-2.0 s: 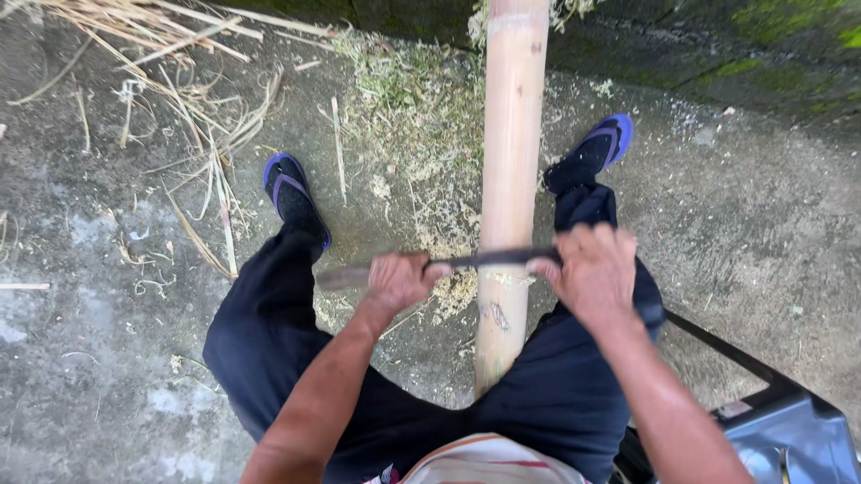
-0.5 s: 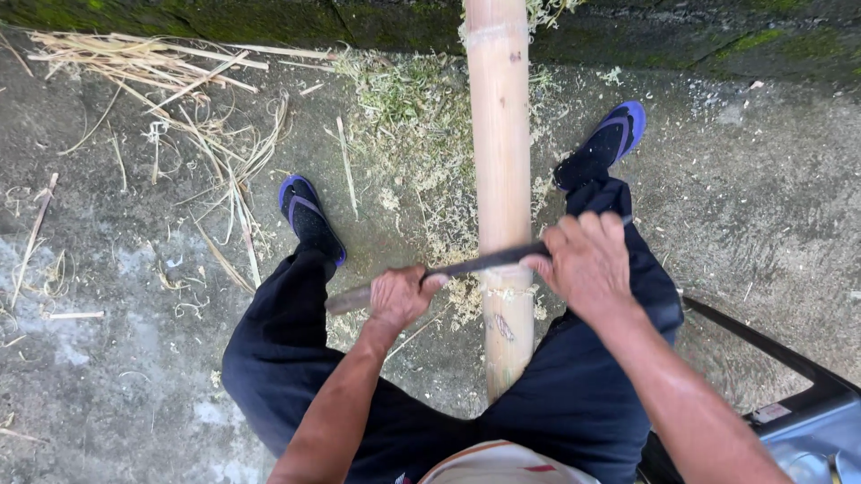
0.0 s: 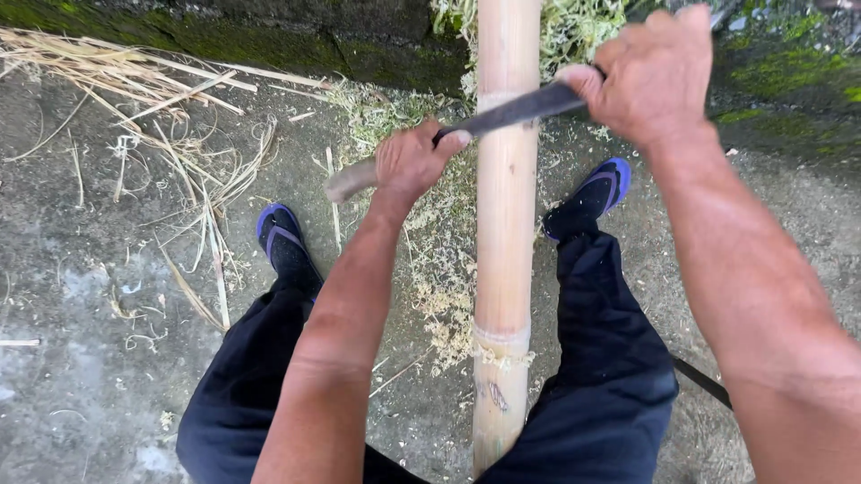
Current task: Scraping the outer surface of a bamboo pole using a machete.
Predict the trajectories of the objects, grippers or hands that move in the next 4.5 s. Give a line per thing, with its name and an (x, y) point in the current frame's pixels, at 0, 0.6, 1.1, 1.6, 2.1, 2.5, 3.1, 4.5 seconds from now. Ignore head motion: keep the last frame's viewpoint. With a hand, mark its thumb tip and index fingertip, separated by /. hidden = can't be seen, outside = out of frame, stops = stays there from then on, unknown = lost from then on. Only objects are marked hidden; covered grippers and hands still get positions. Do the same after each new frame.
machete with wooden handle: (500, 116) (489, 229) (488, 319) (505, 152) (498, 307) (504, 206) (502, 283) (498, 278)
left hand: (469, 139)/(435, 160) (459, 246)/(433, 254) (455, 330)/(431, 337) (465, 174)/(431, 184) (466, 312)/(435, 322) (478, 222)/(439, 235) (481, 298)/(444, 306) (452, 308)/(437, 280)
right hand: (563, 86)/(622, 91) (540, 236)/(578, 203) (541, 336)/(574, 303) (569, 157)/(608, 133) (556, 325)/(593, 295) (570, 212)/(612, 198) (572, 292)/(598, 265) (594, 271)/(627, 252)

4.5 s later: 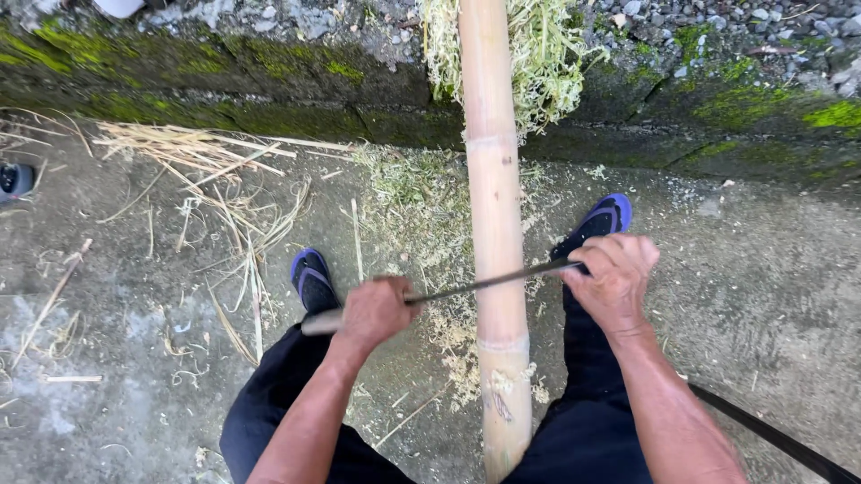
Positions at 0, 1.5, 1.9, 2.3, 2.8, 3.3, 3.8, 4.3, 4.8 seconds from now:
machete with wooden handle: (464, 289) (472, 160) (474, 145) (476, 142) (464, 146) (451, 165) (448, 154) (455, 141) (453, 163)
left hand: (427, 318)/(416, 296) (413, 177)/(407, 177) (407, 174)/(401, 178) (408, 168)/(406, 168) (393, 169)/(393, 172) (407, 150)/(399, 148) (434, 132)/(418, 136) (439, 125)/(426, 133) (436, 135)/(424, 144)
right hand: (544, 278)/(569, 260) (545, 146)/(559, 131) (529, 133)/(549, 106) (514, 106)/(538, 78) (517, 128)/(540, 93) (537, 160)/(547, 140) (531, 171)/(530, 161) (542, 168)/(541, 153) (542, 164)/(546, 145)

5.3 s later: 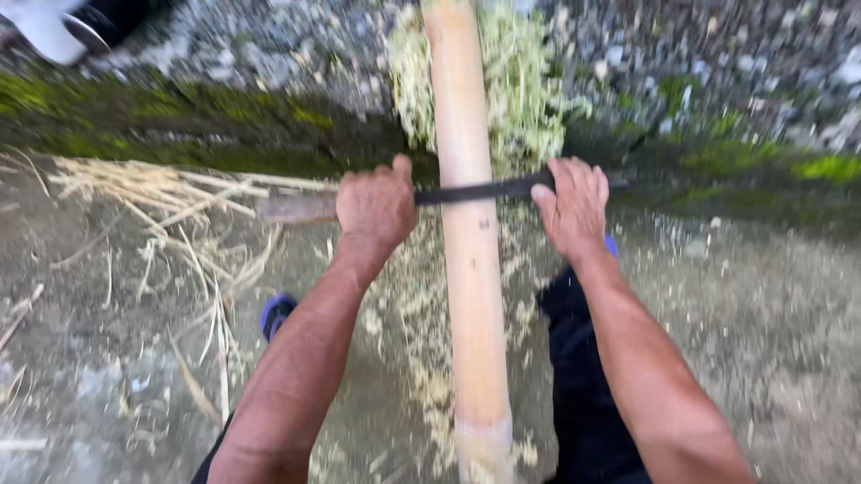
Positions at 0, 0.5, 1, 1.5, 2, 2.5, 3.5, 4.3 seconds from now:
machete with wooden handle: (444, 195) (435, 174) (422, 173) (414, 199) (413, 215) (304, 347) (317, 383) (342, 322)
bamboo pole: (476, 309) (476, 309) (476, 309) (476, 309) (476, 309) (486, 318) (469, 291) (469, 302)
left hand: (398, 206)/(394, 206) (415, 185)/(372, 193) (412, 175)/(365, 195) (401, 208)/(364, 228) (378, 269)/(380, 288) (329, 383)/(340, 407) (347, 418)/(358, 443) (367, 354)/(372, 368)
right hand: (536, 193)/(550, 166) (519, 180)/(529, 173) (507, 184)/(519, 183) (503, 185)/(522, 178) (485, 169)/(509, 129) (468, 423)/(473, 421) (463, 419)/(520, 367) (443, 324)/(479, 280)

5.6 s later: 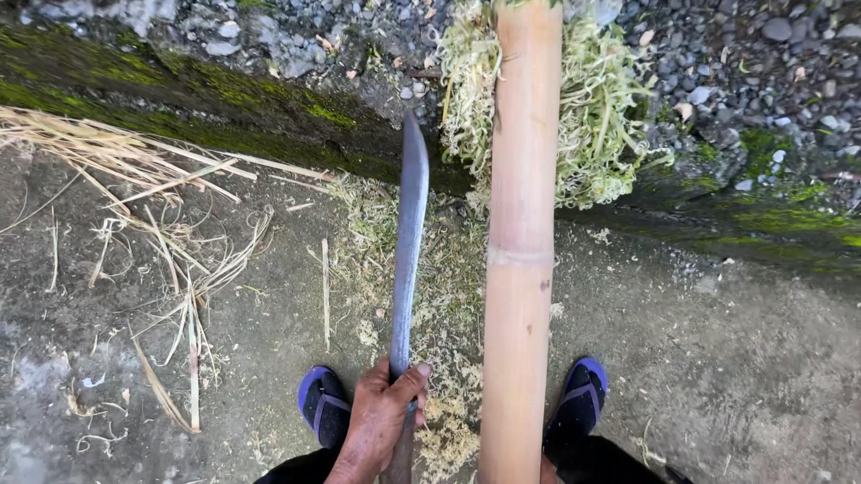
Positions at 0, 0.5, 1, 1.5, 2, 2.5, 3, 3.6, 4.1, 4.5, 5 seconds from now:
machete with wooden handle: (404, 302) (379, 323) (368, 370) (477, 357) (494, 247) (496, 379) (398, 361) (432, 283) (380, 65) (385, 24) (385, 24)
bamboo pole: hidden (515, 339) (519, 340) (514, 352) (514, 352) (514, 352) (508, 345) (519, 352) (528, 318) (511, 318) (544, 288)
left hand: (426, 367)/(419, 382) (427, 385)/(423, 395) (411, 396)/(412, 409) (434, 397)/(420, 405) (454, 257)/(423, 258) (464, 374)/(435, 375) (405, 381)/(400, 393) (448, 334)/(423, 315) (373, 145)/(362, 89) (361, 116)/(350, 58) (489, 450)/(490, 438)

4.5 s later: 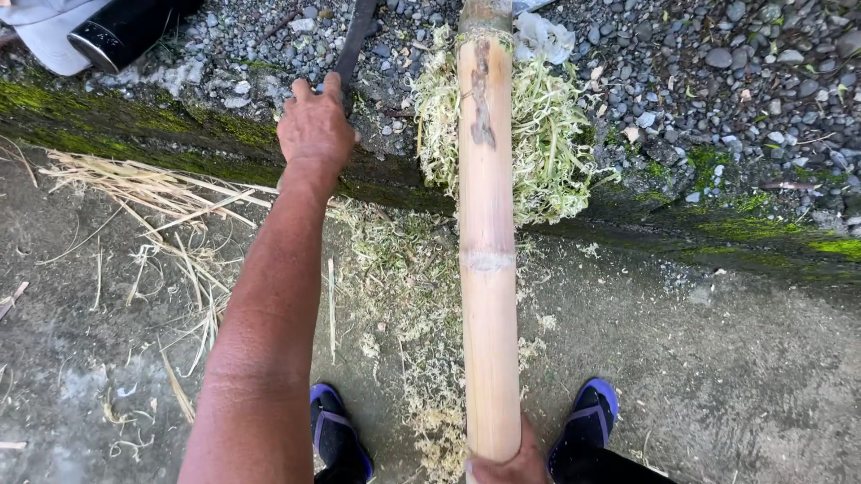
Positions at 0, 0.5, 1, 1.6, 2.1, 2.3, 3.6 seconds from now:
machete with wooden handle: (348, 56) (326, 69) stops
bamboo pole: (490, 323) (520, 293) (587, 259) (578, 268) (580, 270) (583, 260) (572, 245)
clump of green bamboo shavings: (519, 134) (519, 134) (475, 123) (460, 133) (458, 133) (458, 134) (450, 123)
left hand: (340, 136)/(329, 84) (470, 451)/(473, 439) (513, 181)/(538, 170) (457, 159)/(478, 143) (443, 170)/(435, 129) (388, 250)/(369, 244) (461, 205)/(459, 200)
right hand: (476, 450)/(507, 391) (513, 453)/(517, 399) (572, 409)/(580, 361) (565, 406)/(576, 368) (569, 403)/(579, 367) (573, 399)/(585, 359) (574, 372)/(576, 336)

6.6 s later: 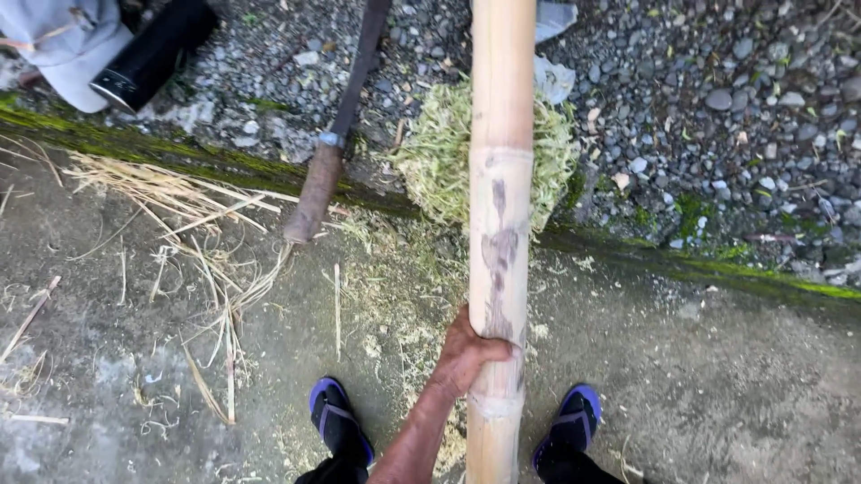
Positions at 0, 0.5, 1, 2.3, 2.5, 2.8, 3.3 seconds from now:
bamboo pole: (499, 262) (509, 264) (527, 266) (529, 355) (526, 346) stops
left hand: (515, 352)/(492, 305) (526, 332)/(496, 296) (545, 331)/(517, 291) (540, 435)/(494, 365) (533, 424)/(481, 357) (448, 360)/(447, 356) (394, 330)/(382, 308)

